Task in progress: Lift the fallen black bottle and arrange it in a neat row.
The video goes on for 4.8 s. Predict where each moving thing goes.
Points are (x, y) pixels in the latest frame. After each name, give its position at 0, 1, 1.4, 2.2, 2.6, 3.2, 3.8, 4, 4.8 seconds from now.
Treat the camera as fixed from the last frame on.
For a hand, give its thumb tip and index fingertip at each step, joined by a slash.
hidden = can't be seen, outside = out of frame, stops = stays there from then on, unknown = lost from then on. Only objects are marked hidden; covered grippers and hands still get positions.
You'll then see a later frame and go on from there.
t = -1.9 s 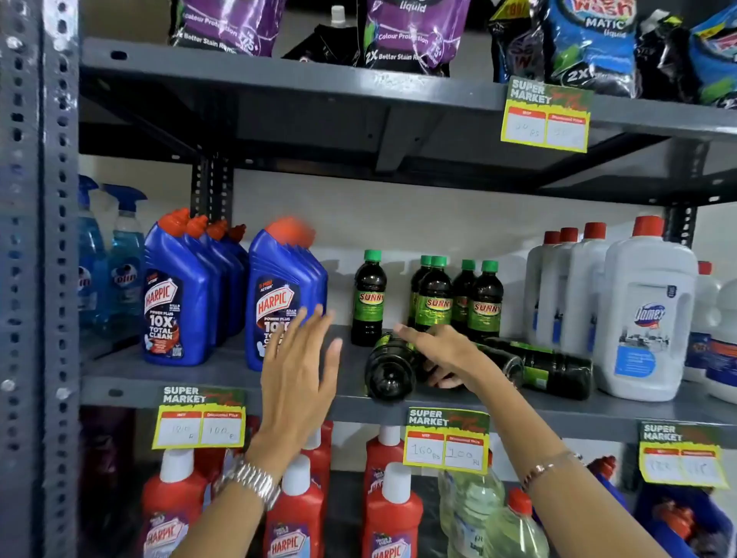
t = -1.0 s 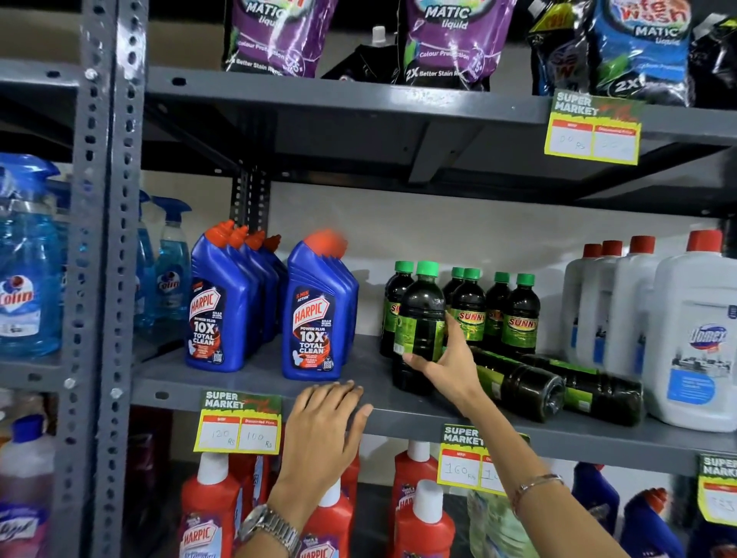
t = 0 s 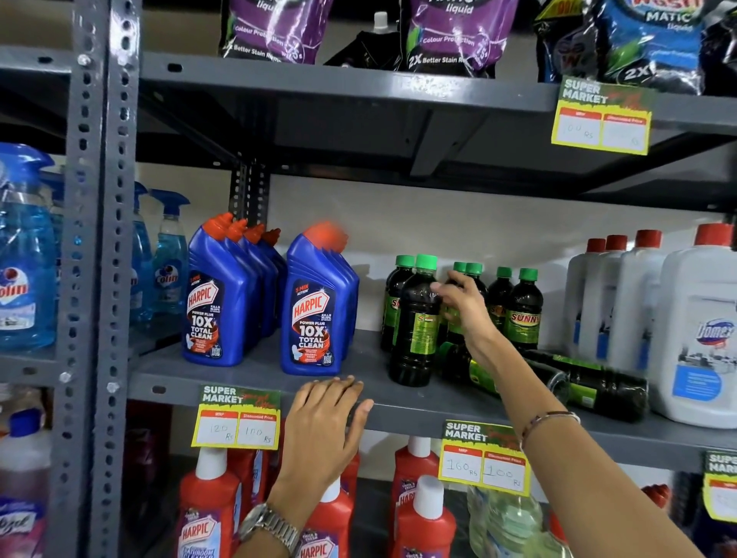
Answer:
black Sunny bottle with green cap: (507, 375) (507, 375) (507, 375) (507, 375) (507, 375) (567, 385) (546, 335) (538, 335) (525, 334)
left hand: (366, 398)/(359, 389) (366, 398)/(358, 390) (365, 398)/(359, 389) (365, 397)/(359, 391) (387, 400)/(381, 385) (459, 412)/(445, 402) stops
right hand: (428, 289)/(443, 274) (414, 290)/(434, 276) (414, 291)/(427, 276) (421, 296)/(424, 276) (484, 303)/(505, 289) (488, 366)/(509, 371) (488, 342)/(525, 321) (485, 345)/(518, 323) (496, 288)/(513, 274)

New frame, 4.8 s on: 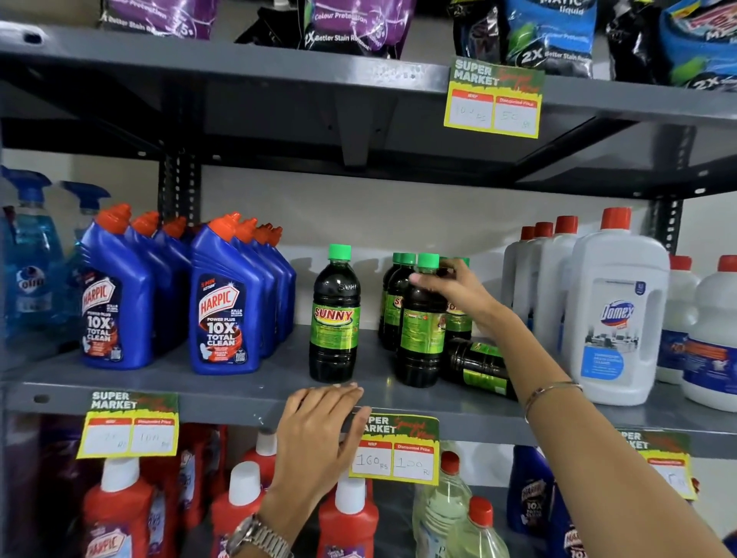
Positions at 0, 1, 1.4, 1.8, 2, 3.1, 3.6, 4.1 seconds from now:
black Sunny bottle with green cap: (479, 366) (479, 366) (479, 366) (479, 366) (479, 366) (521, 332) (515, 330) (513, 331)
left hand: (365, 403)/(360, 393) (366, 406)/(361, 393) (366, 407)/(362, 395) (367, 407)/(363, 397) (378, 405)/(371, 393) (453, 417)/(441, 403) stops
right hand: (410, 277)/(435, 263) (411, 288)/(426, 272) (417, 293)/(422, 275) (417, 293)/(426, 274) (457, 285)/(474, 270) (486, 326)/(515, 309) (502, 301)/(489, 286) (507, 280)/(504, 270)

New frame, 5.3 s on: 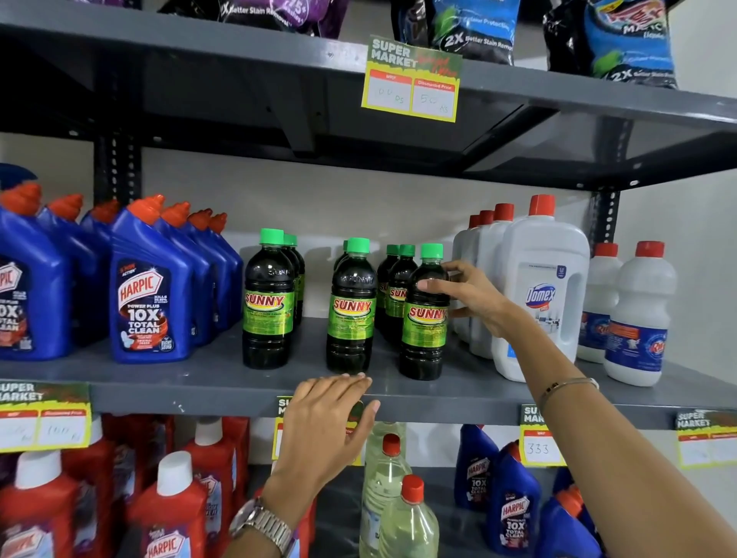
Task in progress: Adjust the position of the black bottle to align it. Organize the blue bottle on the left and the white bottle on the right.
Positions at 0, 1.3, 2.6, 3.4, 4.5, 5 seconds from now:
blue Harpic bottle with orange cap: (151, 288) (151, 288) (151, 288) (151, 288) (159, 286) (173, 286)
left hand: (375, 403)/(370, 387) (363, 371)/(352, 332) (266, 357)/(222, 299) (273, 348)/(261, 311) (63, 332)/outside (64, 340)/outside
right hand: (419, 284)/(434, 269) (416, 372)/(424, 329) (319, 360)/(362, 331) (332, 349)/(360, 319) (137, 339)/(192, 309) (154, 339)/(198, 318)

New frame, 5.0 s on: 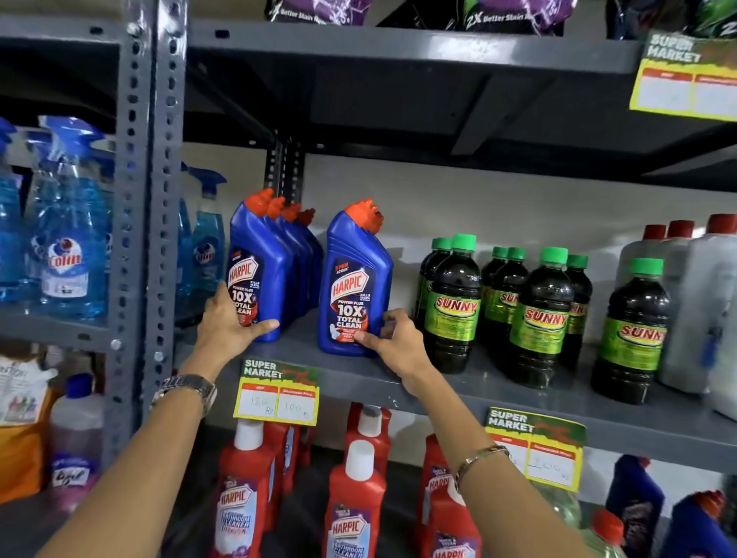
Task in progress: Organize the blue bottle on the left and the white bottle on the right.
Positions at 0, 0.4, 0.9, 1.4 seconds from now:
blue Harpic bottle with orange cap: (256, 272) (277, 274) hidden hidden
left hand: (277, 326)/(228, 286) (383, 291)/(340, 254) outside outside
right hand: (355, 333)/(381, 317) (444, 324)/(456, 304) outside outside

